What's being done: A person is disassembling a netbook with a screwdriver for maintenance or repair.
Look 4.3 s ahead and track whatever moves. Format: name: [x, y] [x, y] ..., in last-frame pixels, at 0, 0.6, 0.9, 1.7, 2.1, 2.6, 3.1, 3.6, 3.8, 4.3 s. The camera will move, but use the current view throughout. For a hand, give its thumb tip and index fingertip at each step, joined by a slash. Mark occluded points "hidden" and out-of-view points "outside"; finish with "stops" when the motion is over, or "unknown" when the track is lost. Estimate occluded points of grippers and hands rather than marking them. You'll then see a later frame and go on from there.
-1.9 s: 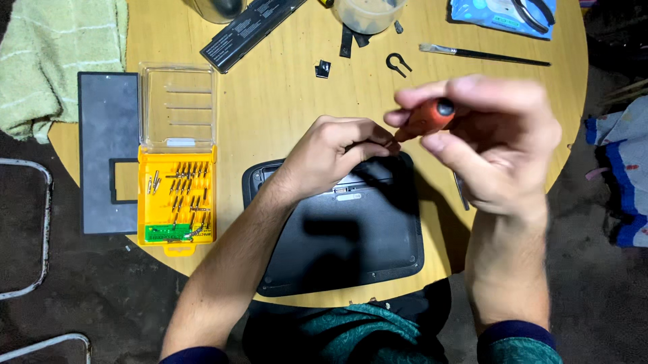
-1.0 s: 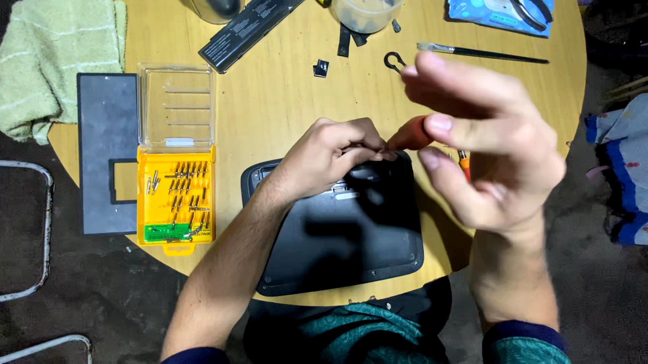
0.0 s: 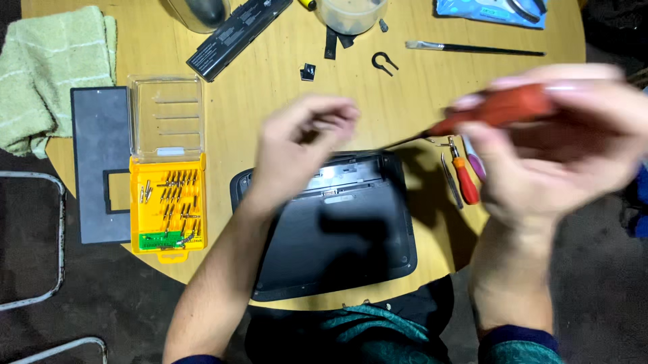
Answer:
long red-handled screwdriver: [476, 115] [498, 121] [458, 167] [456, 151] [473, 145] [461, 148] [446, 158] stops
left hand: [351, 127]/[353, 109] [363, 157]/[366, 150] [340, 155]/[343, 154] [321, 189]/[318, 176] [320, 177]/[314, 183] [314, 173]/[308, 165] [319, 187]/[306, 164] [317, 181]/[302, 162] [318, 182]/[302, 163] [321, 182]/[307, 164]
right hand: [460, 121]/[560, 89] [511, 114]/[595, 95] [363, 164]/[362, 168] [394, 149]/[390, 156] [415, 136]/[408, 143] [401, 152]/[393, 156] [393, 165]/[383, 167] [393, 164]/[384, 165] [392, 165]/[384, 166] [384, 166]/[378, 165]

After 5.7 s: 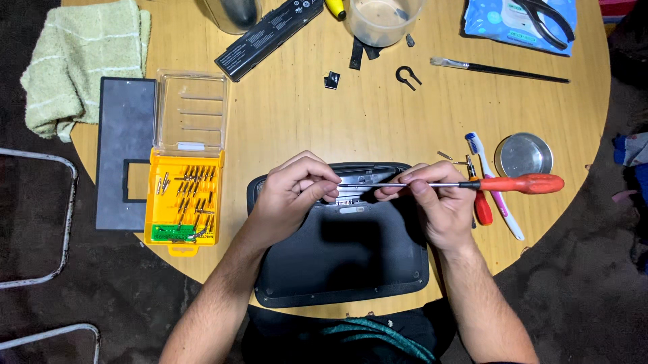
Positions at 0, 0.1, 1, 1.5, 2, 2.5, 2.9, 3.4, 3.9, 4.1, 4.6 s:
long red-handled screwdriver: [474, 185] [473, 185] [473, 188] [531, 179] [474, 187] [440, 196] [426, 203] [384, 159] [383, 164] [371, 151] [349, 155]
left hand: [333, 180]/[338, 178] [332, 181]/[337, 178] [332, 180]/[336, 176] [313, 165]/[311, 141] [283, 154]/[285, 150] [296, 158]/[297, 152] [302, 164]/[302, 160] [354, 172]/[357, 168] [355, 175]/[365, 177] [357, 173]/[347, 169] [340, 173]/[344, 174]
right hand: [416, 182]/[408, 181] [416, 180]/[407, 180] [413, 181]/[404, 180] [486, 162]/[465, 164] [396, 178]/[392, 184] [367, 179]/[367, 183] [353, 185]/[357, 188] [342, 168]/[355, 174] [343, 174]/[350, 178] [340, 171]/[346, 171] [332, 177]/[340, 175]

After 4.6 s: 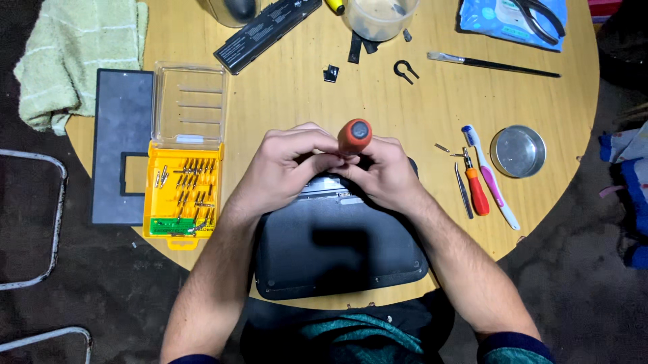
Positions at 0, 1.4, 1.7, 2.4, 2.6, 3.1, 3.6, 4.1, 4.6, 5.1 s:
long red-handled screwdriver: [351, 142] [485, 113] [558, 138] outside outside [641, 205] [630, 202] outside [605, 197] [569, 199]
left hand: [344, 157]/[348, 157] [311, 151]/[317, 147] [329, 165]/[322, 157] [305, 161]/[301, 163] [295, 159]/[291, 163] [277, 162]/[269, 169] [284, 160]/[269, 171] [324, 148]/[320, 146] [434, 181]/[443, 165] [404, 188]/[404, 182]
right hand: [333, 166]/[342, 163] [390, 128]/[390, 127] [484, 132]/[456, 133] [587, 162]/[558, 167] [588, 163]/[561, 166] [579, 165]/[548, 175] [566, 164]/[539, 167] [591, 168]/[564, 166] [541, 184]/[505, 184] [504, 185]/[465, 184]

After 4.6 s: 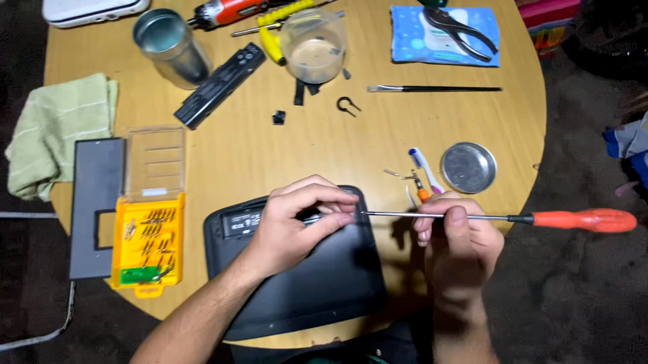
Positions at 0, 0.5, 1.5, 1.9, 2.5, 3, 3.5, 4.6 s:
long red-handled screwdriver: [516, 218] [471, 226] [452, 220] [446, 220] [445, 218] [448, 216] [446, 212] [349, 218]
left hand: [351, 217]/[355, 201] [318, 228]/[317, 222] [306, 206]/[316, 210] [299, 196]/[316, 198] [312, 213]/[314, 206] [310, 211]/[310, 208] [308, 210]/[309, 211] [203, 268]/[188, 254]
right hand: [455, 210]/[429, 212] [413, 216]/[383, 217] [394, 209]/[368, 210] [388, 208]/[364, 207] [391, 206]/[366, 206] [393, 206]/[369, 207] [393, 205]/[369, 208] [275, 221]/[271, 220]

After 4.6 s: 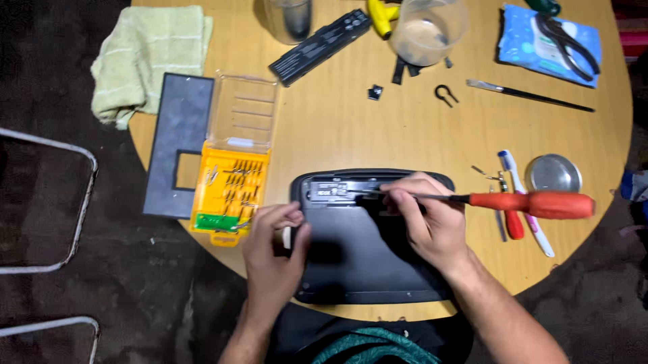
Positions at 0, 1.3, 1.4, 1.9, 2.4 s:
long red-handled screwdriver: [486, 200] [384, 158] [371, 170] [310, 169] [314, 154]
left hand: [305, 223]/[296, 207] [358, 187]/[346, 160] [357, 178]/[351, 170] [336, 173]/[333, 181] [347, 173]/[348, 170]
right hand: [397, 190]/[387, 189] [346, 173]/[358, 180] [343, 173]/[356, 185] [337, 177]/[333, 177] [333, 184]/[337, 176]

